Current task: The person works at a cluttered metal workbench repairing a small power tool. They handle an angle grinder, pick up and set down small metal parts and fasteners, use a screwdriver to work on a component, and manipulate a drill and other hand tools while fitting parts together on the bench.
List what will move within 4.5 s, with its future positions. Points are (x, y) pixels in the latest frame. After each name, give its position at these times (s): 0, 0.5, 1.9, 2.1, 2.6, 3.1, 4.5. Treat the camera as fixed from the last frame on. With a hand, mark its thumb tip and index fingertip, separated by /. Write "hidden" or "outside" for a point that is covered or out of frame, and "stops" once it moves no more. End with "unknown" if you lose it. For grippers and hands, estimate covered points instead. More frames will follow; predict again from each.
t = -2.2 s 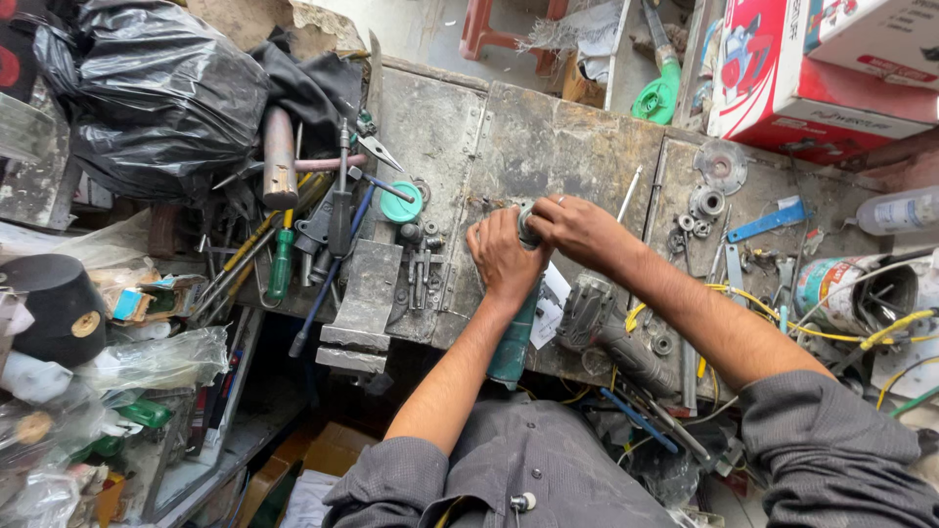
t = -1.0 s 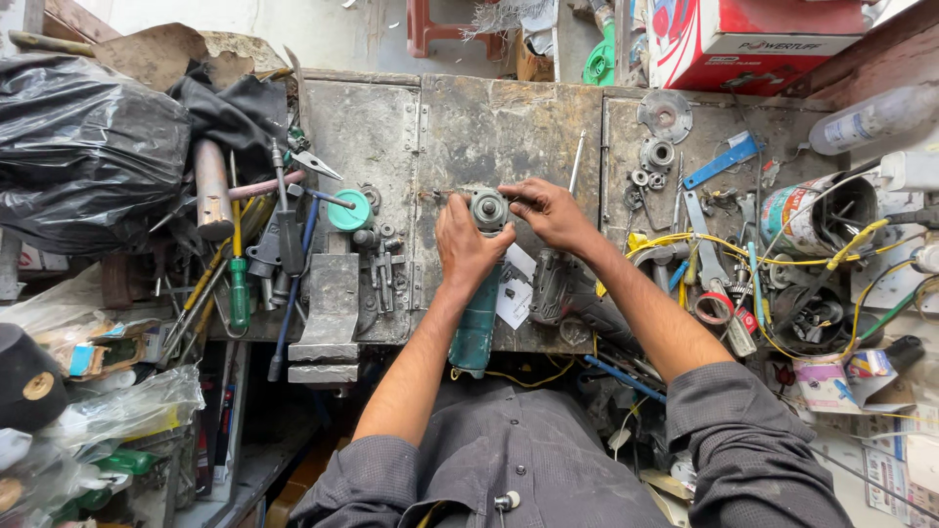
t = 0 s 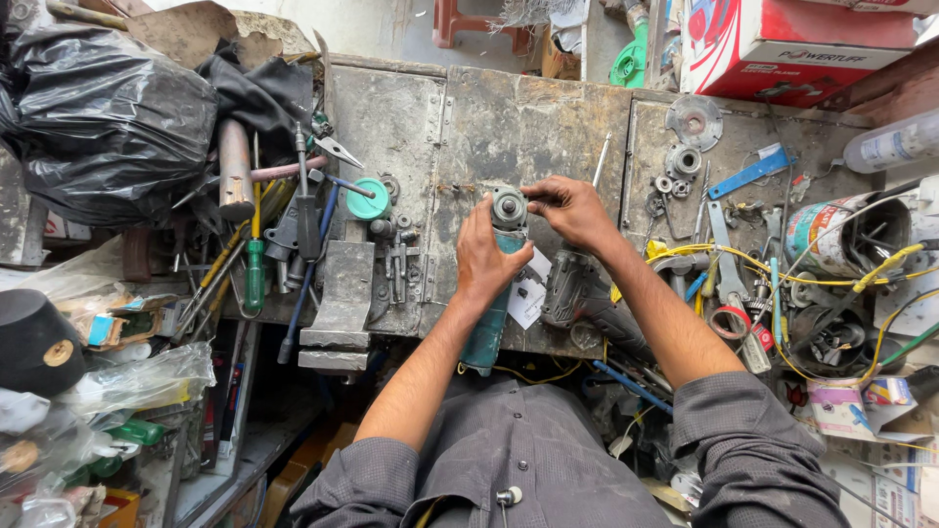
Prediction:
claw hammer: (678, 289) (678, 289) (572, 229) (562, 228) (568, 219) (633, 244) (625, 249)
right hand: (516, 202)/(510, 182) (545, 204)/(546, 179) (568, 223)/(575, 209) (562, 223)/(562, 206) (567, 213)/(570, 196) (623, 238)/(638, 218) (515, 208)/(521, 202)

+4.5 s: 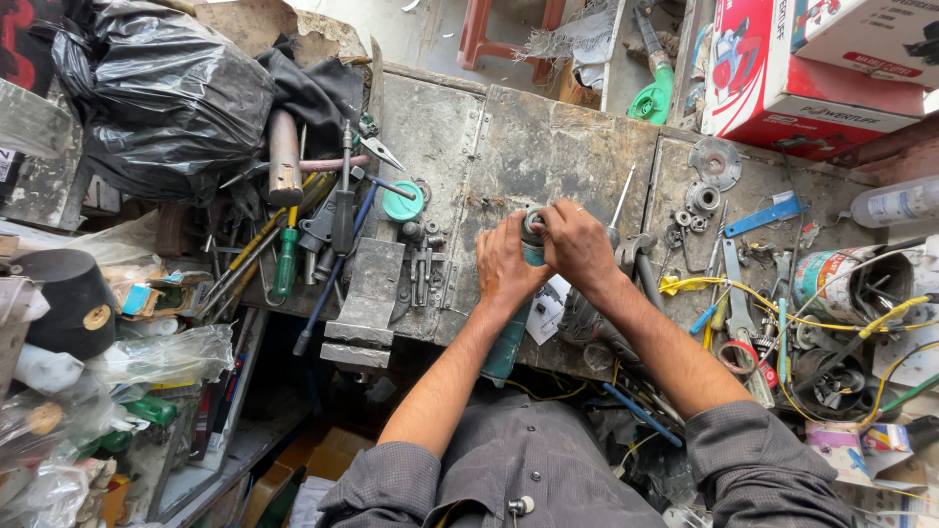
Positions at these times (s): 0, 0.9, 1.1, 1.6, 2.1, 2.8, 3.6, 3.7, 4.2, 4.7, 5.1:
small metal screw: hidden hidden hidden hidden hidden (677, 230) (555, 215) stops
left hand: (562, 257)/(524, 212) (549, 257)/(521, 212) (553, 256)/(519, 212) (542, 255)/(515, 209) (542, 259)/(514, 210) stops
right hand: (537, 225)/(543, 219) (534, 225)/(528, 213) (532, 223)/(531, 213) (515, 213)/(540, 214) (637, 214)/(642, 212) (673, 228)/(670, 219) (555, 206)/(555, 199) (557, 208)/(556, 200) (561, 218)/(554, 207) (549, 214)/(552, 206) (547, 213)/(547, 203)

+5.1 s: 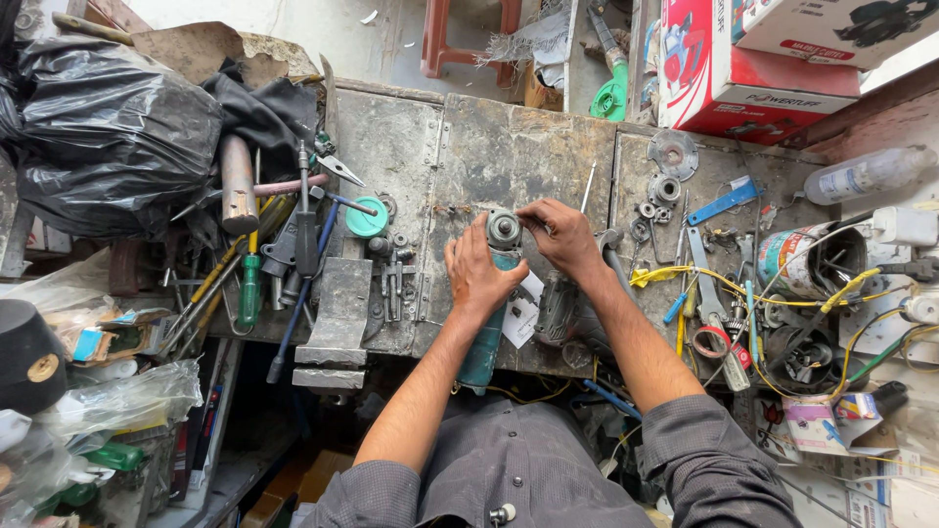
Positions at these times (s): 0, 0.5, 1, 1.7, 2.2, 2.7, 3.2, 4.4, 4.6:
small metal screw: hidden hidden hidden hidden hidden (653, 220) (622, 226) (520, 244) (519, 242)
right hand: (517, 218)/(516, 207) (523, 218)/(515, 207) (522, 221)/(515, 204) (516, 221)/(515, 204) (650, 213)/(651, 203) (649, 212)/(650, 204) (623, 224)/(624, 219) (515, 240)/(518, 240) (516, 240)/(523, 239)

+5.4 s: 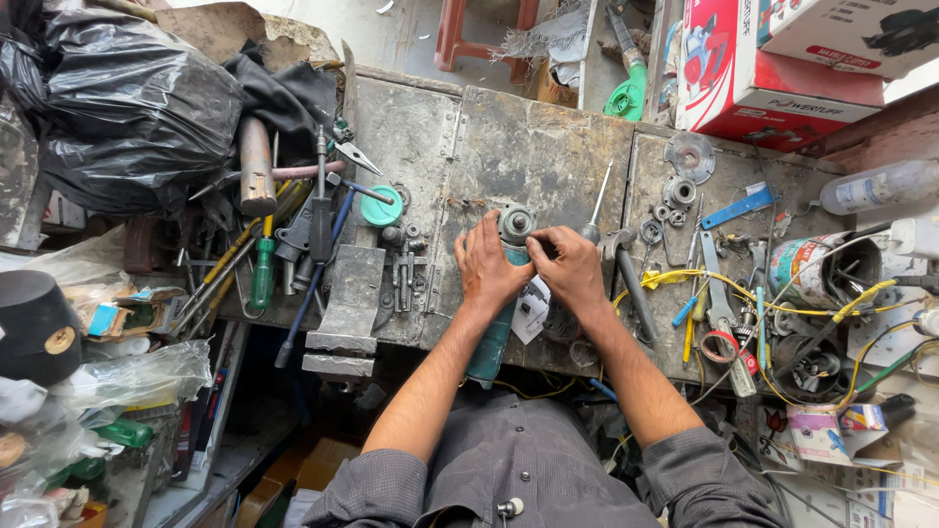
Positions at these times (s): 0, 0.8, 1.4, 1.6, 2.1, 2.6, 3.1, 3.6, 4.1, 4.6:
claw hammer: (628, 270) (628, 270) (628, 270) (624, 270) (687, 269) (686, 289) stops
small metal screw: hidden hidden hidden hidden hidden hidden hidden (662, 224) (576, 198) (515, 206)
right hand: (531, 240)/(534, 234) (527, 241)/(531, 235) (575, 250)/(583, 236) (616, 271)/(634, 249) (666, 266)/(688, 253) (674, 293)/(696, 277) (647, 223)/(649, 216) (653, 222)/(658, 218) (573, 197)/(576, 194) (506, 205)/(511, 199)

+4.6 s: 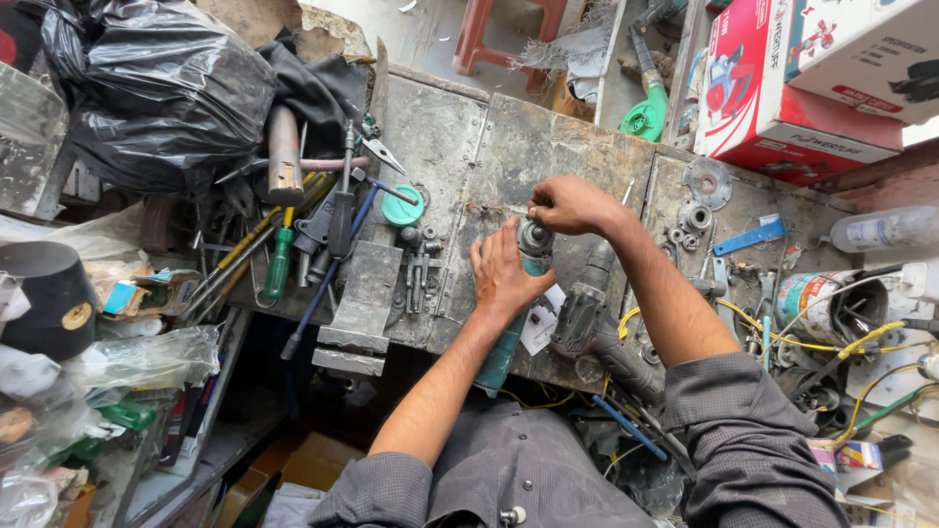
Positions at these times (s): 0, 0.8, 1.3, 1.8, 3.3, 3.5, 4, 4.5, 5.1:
small metal screw: hidden hidden hidden hidden hidden hidden (692, 243) (680, 249) (655, 246)
right hand: (521, 213)/(526, 208) (521, 208)/(528, 205) (511, 212)/(532, 206) (510, 205)/(527, 206) (681, 251)/(681, 232) (686, 249)/(687, 228) (689, 237)/(694, 214) (669, 243)/(685, 214) (656, 234)/(654, 222)

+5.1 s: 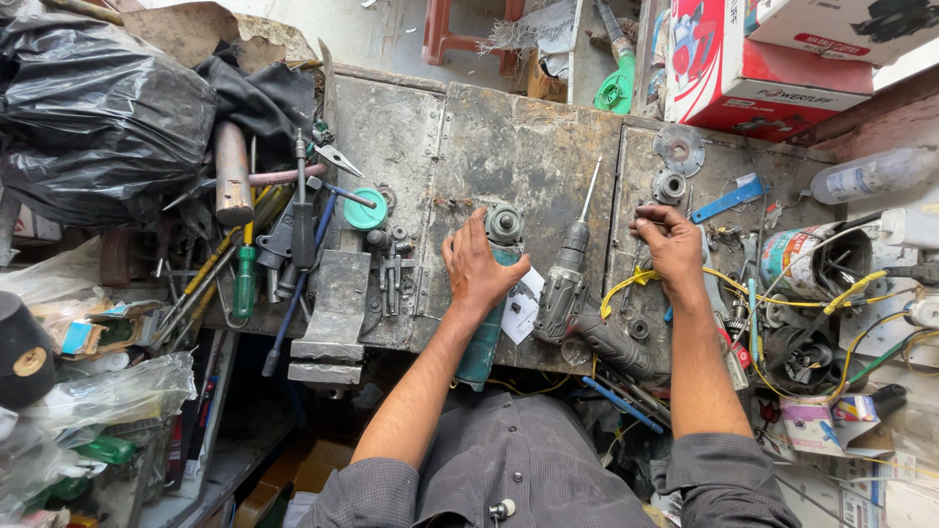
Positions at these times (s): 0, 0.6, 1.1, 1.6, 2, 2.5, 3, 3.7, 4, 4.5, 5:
small metal screw: (635, 221) (596, 242) (590, 247) (597, 251) (570, 245) (533, 236) (491, 226) stops
right hand: (634, 210)/(632, 197) (603, 240)/(599, 223) (596, 236)/(592, 226) (597, 241)/(592, 230) (623, 223)/(626, 204) (653, 200)/(660, 193) (507, 232)/(496, 225) (494, 237)/(487, 226) (493, 234)/(488, 226) (499, 236)/(488, 219) (495, 236)/(493, 225)

